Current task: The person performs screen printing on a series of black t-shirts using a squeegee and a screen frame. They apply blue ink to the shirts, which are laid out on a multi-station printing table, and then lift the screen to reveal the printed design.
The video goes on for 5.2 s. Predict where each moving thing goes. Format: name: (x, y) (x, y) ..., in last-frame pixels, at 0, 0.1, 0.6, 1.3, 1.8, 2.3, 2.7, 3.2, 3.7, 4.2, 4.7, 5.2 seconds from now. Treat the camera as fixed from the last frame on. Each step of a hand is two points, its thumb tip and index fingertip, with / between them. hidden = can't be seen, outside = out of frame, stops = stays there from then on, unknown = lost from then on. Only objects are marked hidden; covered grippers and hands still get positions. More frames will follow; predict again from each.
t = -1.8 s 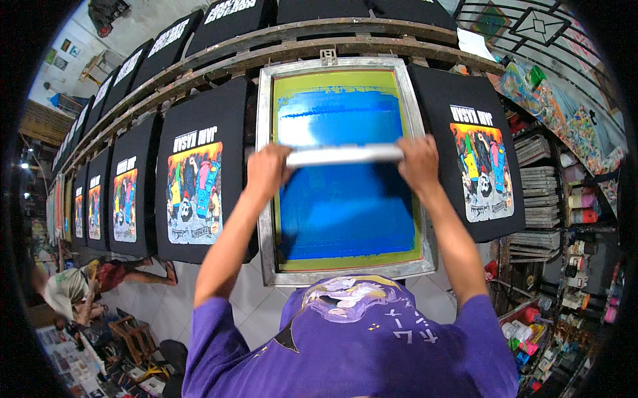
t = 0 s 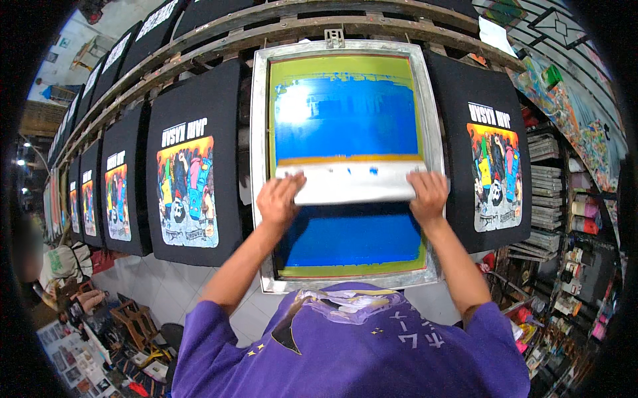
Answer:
metal squeegee with orange blade: (352, 181) (351, 151) (352, 127) (349, 274) (355, 268) (370, 289) (443, 313) (479, 305) (486, 266) (491, 247) (488, 247) (499, 251)
screen frame with dark blue ink: (347, 161) (347, 161) (347, 161) (347, 161) (345, 167) (382, 169) (490, 223) (507, 225) (484, 180) (484, 164) stops
left hand: (294, 191)/(301, 180) (293, 164)/(302, 150) (297, 142)/(276, 122) (304, 290)/(289, 276) (256, 247)/(260, 250) (285, 255)/(281, 249) (418, 277)/(400, 261) (455, 276)/(437, 270) (444, 250)/(423, 248) (442, 225)/(426, 224) (433, 222)/(420, 217) (483, 250)/(475, 248)
right hand: (418, 186)/(411, 179) (418, 154)/(410, 149) (429, 132)/(423, 119) (411, 287)/(414, 267) (452, 222)/(450, 215) (483, 236)/(473, 227) (525, 300)/(515, 290) (542, 279)/(533, 272) (544, 213)/(532, 215) (545, 197)/(532, 200) (536, 202)/(533, 198) (512, 260)/(514, 250)

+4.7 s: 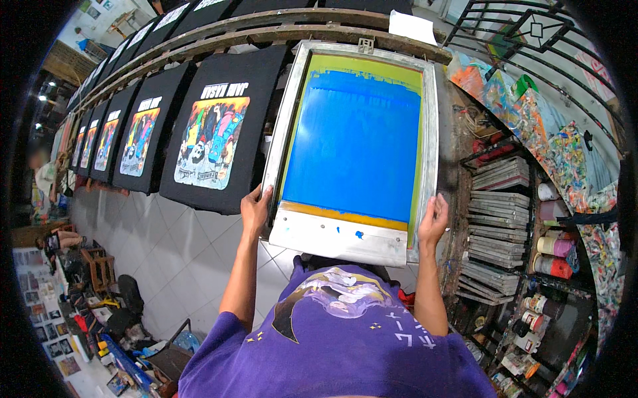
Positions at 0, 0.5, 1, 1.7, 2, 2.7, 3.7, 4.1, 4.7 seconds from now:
metal squeegee with orange blade: (340, 235) (336, 234) (347, 218) (352, 216) (364, 120) (359, 156) (349, 196) (366, 95) (343, 226)
left hand: (267, 188)/(265, 185) (291, 215)/(283, 212) (297, 217)/(299, 203) (295, 215)/(302, 204) (309, 115)/(314, 108) (306, 149)/(310, 142) (293, 202)/(306, 184) (320, 91)/(320, 83) (281, 231)/(298, 211)
right hand: (432, 199)/(435, 196) (378, 262)/(378, 247) (402, 233)/(399, 216) (414, 233)/(410, 219) (412, 134)/(415, 123) (414, 167)/(412, 161) (407, 214)/(402, 201) (412, 107)/(413, 98) (402, 248)/(393, 231)

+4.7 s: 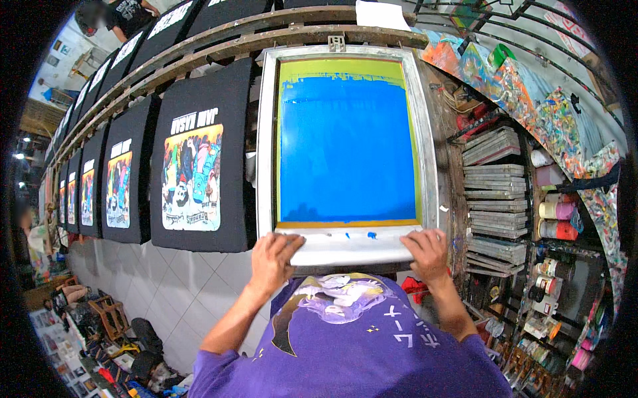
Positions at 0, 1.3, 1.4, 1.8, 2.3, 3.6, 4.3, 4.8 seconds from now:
metal squeegee with orange blade: (352, 245) (354, 258) (364, 267) (414, 310) (405, 332) (229, 383) (170, 376) (129, 350)
screen frame with dark blue ink: (347, 154) (350, 158) (364, 158) (463, 212) (467, 255) (181, 309) (131, 336) (108, 333)
left hand: (288, 261)/(302, 239) (261, 211)/(265, 216) (272, 219)/(273, 219) (376, 252)/(366, 236) (388, 284)/(377, 263) (169, 365)/(176, 361) (153, 386)/(160, 383) (131, 376)/(137, 373)
right hand: (414, 253)/(404, 239) (452, 189)/(444, 188) (466, 202)/(457, 199) (519, 291)/(514, 286) (501, 332)/(493, 323) (261, 352)/(269, 339) (134, 320)/(142, 317) (97, 303)/(102, 299)

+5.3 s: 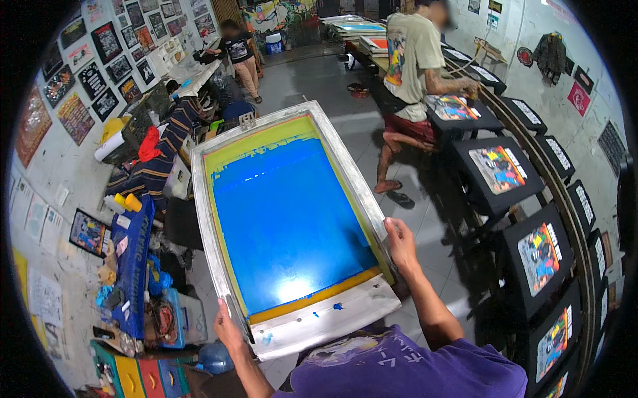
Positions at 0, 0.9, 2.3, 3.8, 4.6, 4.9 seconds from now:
metal squeegee with orange blade: (324, 317) (303, 120) (320, 48) (365, 28) stops
screen frame with dark blue ink: (288, 225) (295, 81) (331, 33) (380, 24) stops
left hand: (217, 300)/(231, 306) (244, 114)/(249, 124) (298, 41)/(298, 47) (375, 38)/(374, 45) stops
right hand: (386, 221)/(386, 220) (351, 86)/(355, 94) (360, 43)/(361, 48) (407, 58)/(411, 66) stops

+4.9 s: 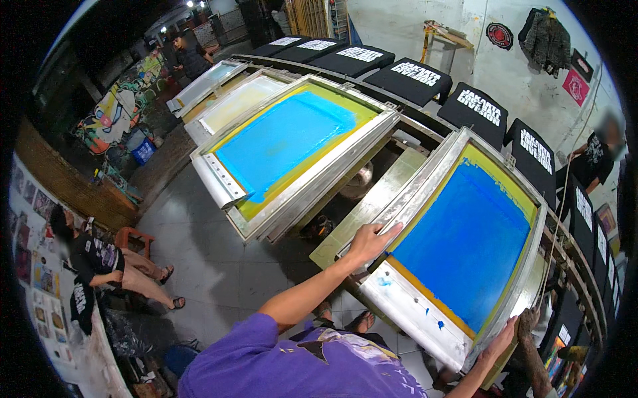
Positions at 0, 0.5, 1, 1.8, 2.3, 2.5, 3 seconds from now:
metal squeegee with orange blade: (420, 312) (416, 311) (415, 313) (378, 359) stops
screen frame with dark blue ink: (464, 244) (459, 241) (457, 242) (430, 297) stops
left hand: (401, 227)/(391, 234) (394, 227)/(384, 235) (388, 229)/(379, 223) outside outside/(232, 388) outside/(208, 383) outside
right hand: (514, 321)/(511, 316) (513, 312)/(509, 310) (508, 315)/(506, 313) (527, 318)/(534, 314) (530, 319)/(535, 313) (532, 319)/(537, 312) (530, 313)/(537, 307)

